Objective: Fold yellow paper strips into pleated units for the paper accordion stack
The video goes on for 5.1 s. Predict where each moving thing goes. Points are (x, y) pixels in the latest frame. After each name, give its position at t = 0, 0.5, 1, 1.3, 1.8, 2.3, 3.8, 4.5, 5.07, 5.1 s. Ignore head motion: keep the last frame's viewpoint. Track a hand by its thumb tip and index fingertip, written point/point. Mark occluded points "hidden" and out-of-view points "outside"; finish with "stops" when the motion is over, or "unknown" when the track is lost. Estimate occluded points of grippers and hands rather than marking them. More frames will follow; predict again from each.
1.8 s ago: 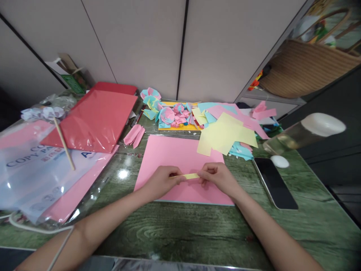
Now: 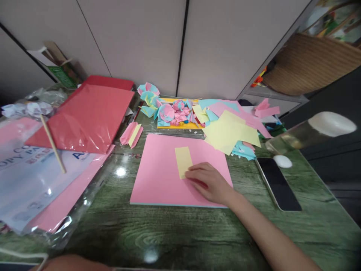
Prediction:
rectangular yellow paper strip: (184, 162) (182, 161) (175, 180) (190, 174) (191, 171) (187, 163) stops
right hand: (193, 183)/(185, 177) (183, 197)/(177, 173) (197, 204)/(185, 201) (205, 185)/(196, 188) (202, 179)/(196, 174) (198, 176)/(194, 165) (200, 165)/(200, 168) (200, 166)/(201, 170) stops

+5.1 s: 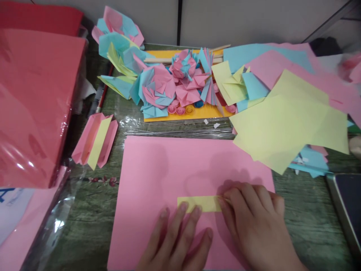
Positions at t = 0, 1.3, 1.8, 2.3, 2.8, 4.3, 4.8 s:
rectangular yellow paper strip: (202, 204) (204, 202) (204, 202) (205, 202) (206, 205) (200, 223) (199, 221)
left hand: (199, 249)/(208, 230) (211, 264)/(211, 230) outside/(211, 230) outside/(212, 232) outside/(204, 233) (188, 235)/(197, 208) (194, 246)/(196, 206)

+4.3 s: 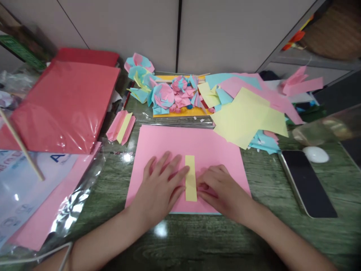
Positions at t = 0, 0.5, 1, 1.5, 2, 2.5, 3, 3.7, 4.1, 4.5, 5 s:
left hand: (182, 185)/(189, 169) (187, 192)/(188, 168) (184, 193)/(188, 169) (190, 195)/(188, 169) (188, 193)/(188, 169) unknown
right hand: (199, 190)/(198, 191) (198, 196)/(193, 196) (193, 190)/(194, 188) (193, 189)/(193, 187) (192, 187)/(194, 188) (193, 186)/(194, 186) (192, 186)/(193, 187) (192, 186)/(194, 186) (192, 185)/(194, 186) (193, 187)/(191, 183) (202, 194)/(191, 183)

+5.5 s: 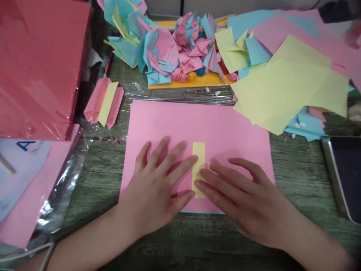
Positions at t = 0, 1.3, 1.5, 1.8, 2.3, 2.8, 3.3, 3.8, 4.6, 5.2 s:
rectangular yellow paper strip: (198, 170) (198, 169) (198, 169) (198, 170) (198, 171) (201, 177) (201, 176) (201, 178) (202, 181) (202, 181)
left hand: (194, 191)/(197, 159) (195, 190)/(196, 160) (195, 191)/(197, 160) (196, 191)/(197, 159) (195, 192)/(196, 160) (197, 200)/(201, 165) (197, 198)/(201, 164) (198, 201)/(202, 166) (201, 201)/(200, 174) (200, 201)/(200, 173)
right hand: (219, 200)/(198, 186) (200, 188)/(197, 180) (202, 186)/(199, 179) (209, 179)/(203, 177) (209, 181)/(203, 175) (209, 169)/(206, 147) (208, 170)/(207, 148) (207, 170)/(206, 150) (207, 171)/(206, 153) (207, 173)/(204, 157)

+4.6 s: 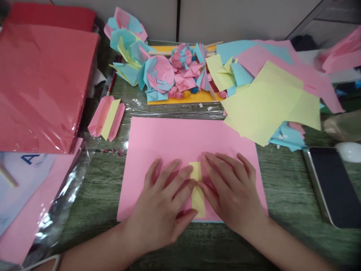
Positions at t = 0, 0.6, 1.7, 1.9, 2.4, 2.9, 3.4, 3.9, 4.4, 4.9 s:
right hand: (201, 181)/(201, 164) (202, 183)/(199, 167) (202, 180)/(196, 166) (202, 182)/(193, 171) (204, 184)/(192, 168) (204, 184)/(194, 170) (201, 175)/(198, 165) (204, 173)/(201, 173) (204, 177)/(198, 171) (210, 186)/(197, 179)

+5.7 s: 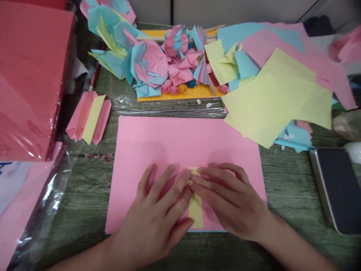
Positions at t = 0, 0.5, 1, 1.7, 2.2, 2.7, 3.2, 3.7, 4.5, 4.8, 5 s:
rectangular yellow paper strip: (195, 199) (195, 198) (196, 198) (197, 203) (196, 202) (198, 215) (201, 225) (206, 234) (203, 235) (209, 240) (193, 196)
left hand: (193, 220)/(193, 191) (193, 218)/(193, 191) (194, 220)/(194, 191) (193, 224)/(192, 193) (195, 226)/(193, 190) (184, 217)/(191, 195) (183, 216)/(190, 199) (183, 224)/(197, 210) (184, 233)/(185, 228) (185, 234)/(185, 239) (168, 212)/(178, 213)
right hand: (208, 197)/(193, 188) (207, 195)/(193, 188) (210, 189)/(196, 187) (219, 193)/(200, 188) (201, 189)/(198, 163) (202, 198)/(192, 186) (200, 212)/(189, 211) (215, 200)/(202, 198) (212, 193)/(199, 189) (228, 186)/(217, 182) (269, 179)/(266, 169)

